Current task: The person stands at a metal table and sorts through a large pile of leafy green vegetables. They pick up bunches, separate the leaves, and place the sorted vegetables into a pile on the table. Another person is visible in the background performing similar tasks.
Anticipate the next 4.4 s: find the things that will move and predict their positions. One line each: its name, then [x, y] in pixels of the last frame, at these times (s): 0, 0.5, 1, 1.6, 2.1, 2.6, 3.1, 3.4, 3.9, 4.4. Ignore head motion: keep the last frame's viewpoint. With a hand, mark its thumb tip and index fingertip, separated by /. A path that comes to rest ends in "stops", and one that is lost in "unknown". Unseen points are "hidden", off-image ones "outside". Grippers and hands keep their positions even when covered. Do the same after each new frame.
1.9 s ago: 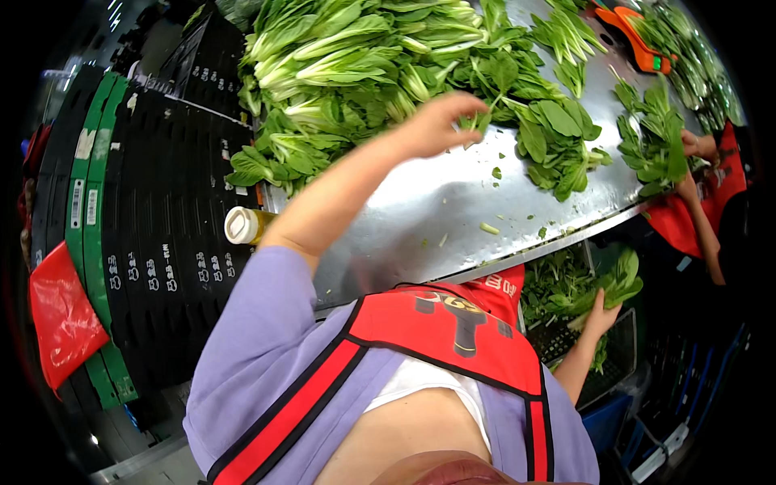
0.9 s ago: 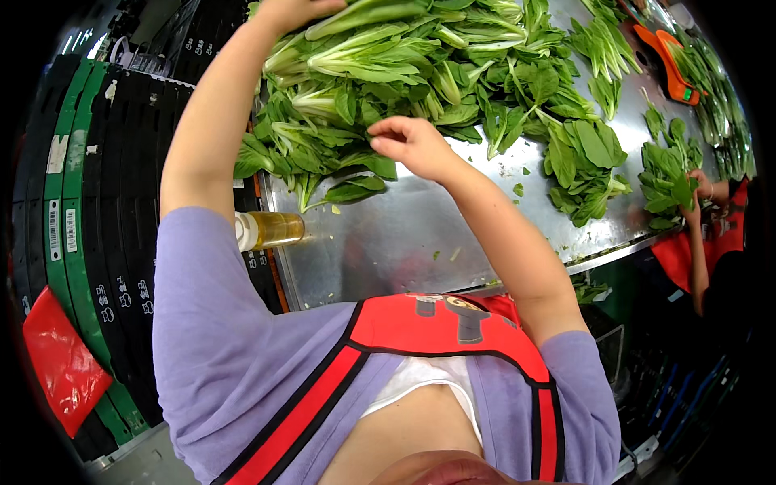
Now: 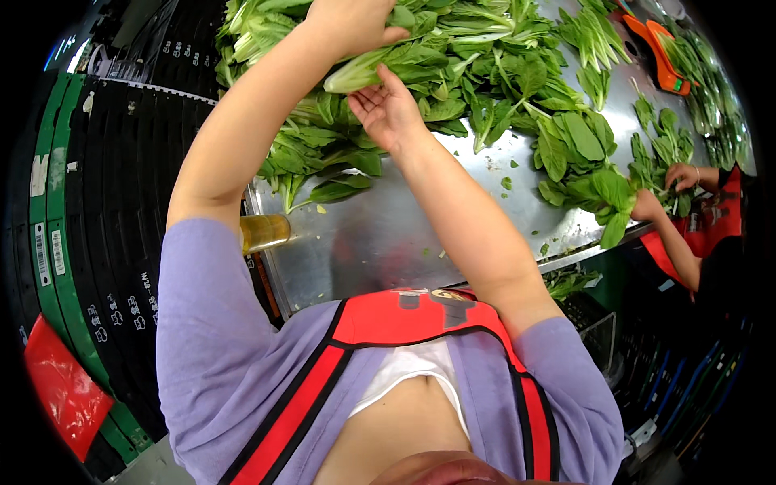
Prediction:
large bunch of bok choy: [382, 61] [419, 57] [458, 70] [564, 163] [571, 153] [591, 143] [591, 153] stops
bunch of bok choy: hidden hidden hidden hidden hidden [287, 44] [312, 64] [335, 78] [361, 99] [515, 151]
left hand: [405, 36]/[375, 21] [431, 58]/[412, 14] [437, 29]/[388, 16] [522, 186]/[511, 157] [466, 137]/[460, 113] [246, 29]/[248, 34] [263, 52]/[249, 58] [285, 73]/[252, 62] [333, 104]/[295, 82] [483, 205]/[482, 169]
right hand: [383, 66]/[365, 70] [431, 81]/[405, 73] [446, 86]/[423, 77] [581, 194]/[601, 184] [510, 162]/[516, 140] [542, 150]/[555, 133] [314, 178]/[319, 150] [325, 128]/[330, 113] [391, 127]/[374, 121] [527, 178]/[526, 170]

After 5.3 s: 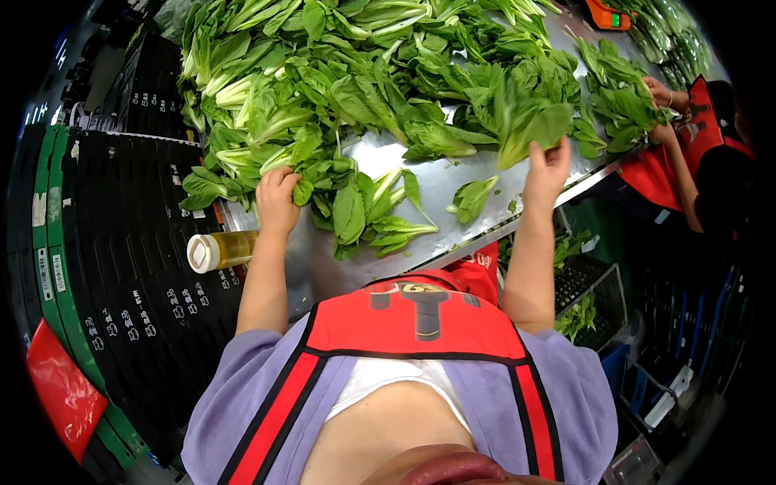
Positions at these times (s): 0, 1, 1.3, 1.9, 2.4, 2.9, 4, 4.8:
bunch of bok choy: [524, 119] [501, 92] [501, 92] hidden hidden hidden hidden hidden
small bok choy head: hidden [390, 147] [388, 150] [513, 86] hidden hidden hidden hidden
small heap of bok choy leaves: [373, 212] [373, 212] [370, 211] [391, 206] [405, 196] [533, 79] hidden hidden
left hand: [297, 192]/[296, 179] [338, 155]/[318, 132] [355, 221]/[327, 185] [391, 252]/[400, 201] [380, 216]/[411, 194] [391, 56]/[387, 8] [397, 138]/[414, 129] [405, 158]/[420, 146]
right hand: [535, 143]/[554, 131] [521, 164]/[525, 151] [431, 151]/[429, 129] [526, 104]/[540, 86] [403, 225]/[410, 174] [538, 89]/[554, 58] [472, 153]/[473, 148] [435, 162]/[430, 161]

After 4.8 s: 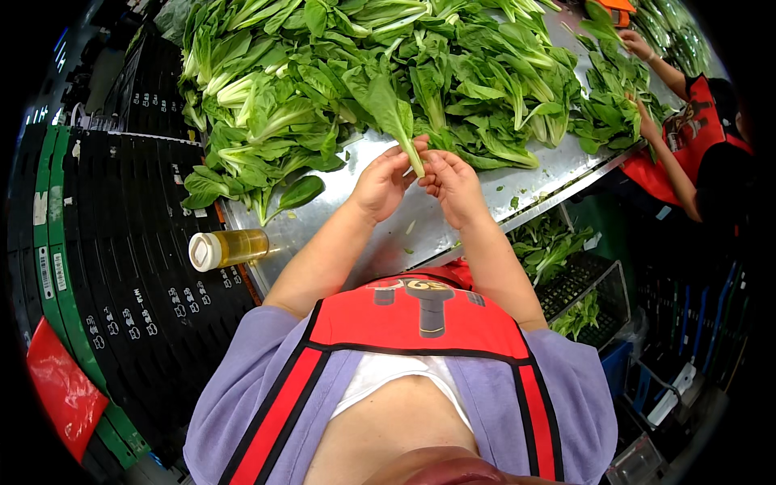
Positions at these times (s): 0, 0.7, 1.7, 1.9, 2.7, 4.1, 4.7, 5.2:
bundle of trimmed bok choy: [392, 119] [384, 121] [356, 127] [314, 119] [385, 112] [355, 104] [317, 114] [382, 123]
left hand: [403, 154]/[418, 143] [393, 146]/[402, 140] [373, 138]/[378, 133] [337, 134]/[332, 125] [406, 136]/[413, 127] [371, 123]/[388, 117] [334, 120]/[351, 114] [402, 173]/[392, 144]
right hand: [433, 158]/[429, 157] [428, 168]/[437, 165] [451, 153]/[448, 155] [429, 187]/[428, 176] [423, 128]/[428, 120] [414, 158]/[417, 152] [449, 144]/[450, 134] [405, 150]/[407, 136]

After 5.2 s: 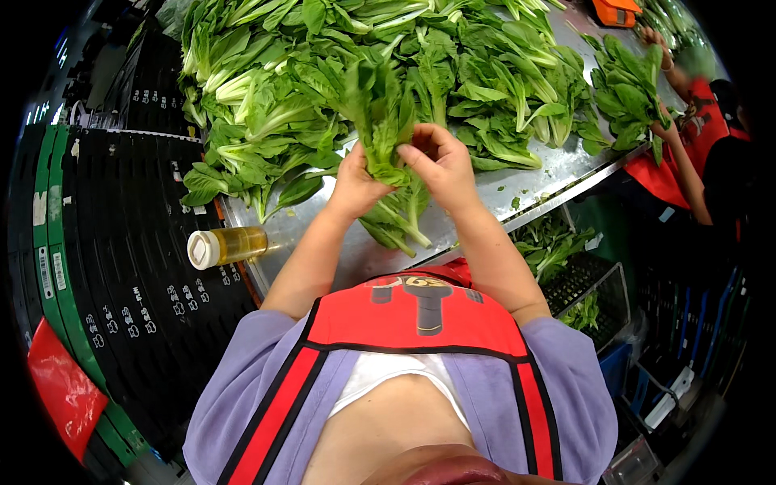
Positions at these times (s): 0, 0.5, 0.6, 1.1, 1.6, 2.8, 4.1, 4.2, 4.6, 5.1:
bundle of trimmed bok choy: [382, 121] [397, 121] [397, 121] [362, 119] [393, 111] [340, 125] [355, 109] [355, 108] [371, 104] [368, 113]
bok choy head: [433, 82] [433, 82] [433, 82] [433, 82] hidden [419, 89] [364, 90] [364, 92] [387, 101] [382, 97]
broad bok choy leaf: hidden hidden hidden hidden hidden hidden [472, 143] [472, 143] [428, 125] [460, 129]
left hand: [402, 173]/[392, 143] [373, 142]/[393, 135] [372, 140]/[397, 135] [378, 149]/[384, 140] [397, 152]/[404, 145] [364, 140]/[375, 137] [378, 133]/[373, 116] [377, 134]/[375, 117] [391, 145]/[396, 130] [385, 143]/[396, 134]
right hand: [404, 150]/[407, 135] [422, 142]/[421, 133] [424, 141]/[422, 132] [437, 131]/[454, 123] [431, 129]/[434, 113] [428, 138]/[425, 130] [428, 143]/[426, 138] [430, 142]/[429, 137] [412, 144]/[396, 150] [411, 142]/[407, 138]

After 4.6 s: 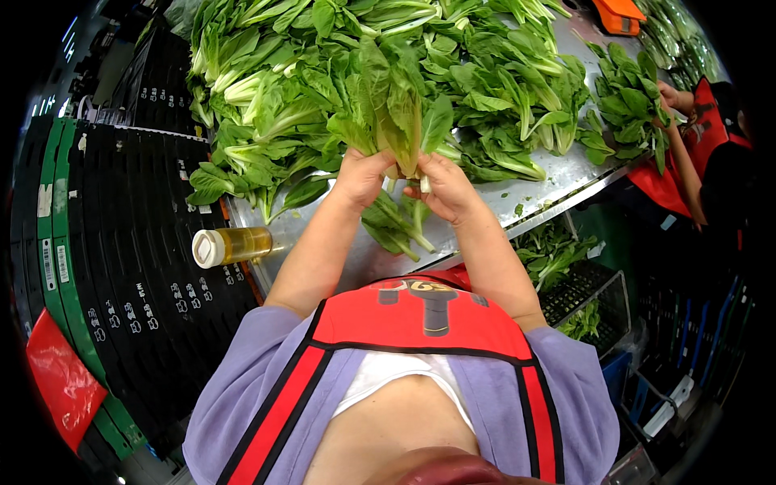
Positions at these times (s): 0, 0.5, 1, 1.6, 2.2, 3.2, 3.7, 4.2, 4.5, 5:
bundle of trimmed bok choy: [380, 109] [375, 118] [248, 112] [336, 116] [331, 113] [367, 110] [383, 113] [380, 112] [383, 123] [386, 121]
broad bok choy leaf: [435, 131] [466, 136] [473, 144] [397, 245] stops
left hand: [397, 150]/[403, 135] [392, 148]/[402, 139] [289, 142]/[293, 106] [363, 141]/[369, 132] [358, 136]/[368, 127] [389, 135]/[396, 124] [407, 146]/[413, 133] [402, 147]/[399, 130] [413, 156]/[415, 141] [397, 153]/[407, 149]
right hand: [419, 149]/[403, 155] [418, 147]/[414, 143] [444, 183]/[443, 178] [433, 178]/[436, 164] [481, 140]/[486, 135] [419, 162]/[422, 160] [432, 153]/[428, 149] [428, 173]/[431, 159] [433, 172]/[439, 155] [514, 195]/[524, 174]

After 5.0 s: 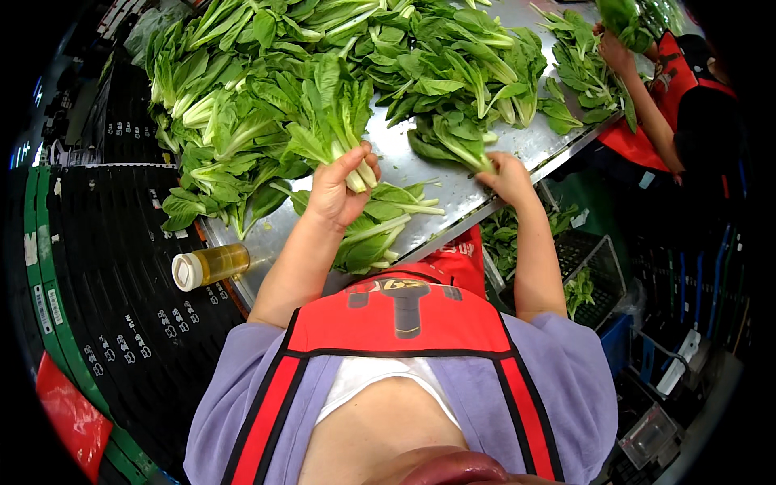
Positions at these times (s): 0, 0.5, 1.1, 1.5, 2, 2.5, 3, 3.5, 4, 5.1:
bundle of trimmed bok choy: [333, 121] [305, 124] [314, 114] [317, 112] [321, 106] [316, 122] [277, 122] [310, 107] [326, 102] [514, 5]
leafy bok choy head: [456, 141] [397, 87] [351, 102] [343, 104] [340, 98] hidden hidden hidden hidden hidden
left hand: [349, 150]/[359, 144] [347, 148]/[340, 135] [347, 132]/[339, 120] [342, 131]/[346, 118] [335, 133]/[345, 118] [350, 144]/[349, 127] [299, 141]/[311, 122] [347, 148]/[342, 125] [352, 141]/[351, 120] [353, 137]/[328, 97]
right hand: [481, 174]/[488, 152] [384, 150]/[411, 124] [372, 152]/[376, 133] [367, 153]/[372, 141] [386, 143]/[382, 133] [373, 144]/[373, 136] [395, 180]/[394, 174] [374, 156]/[374, 136] [378, 150]/[377, 131] [503, 22]/[498, 17]

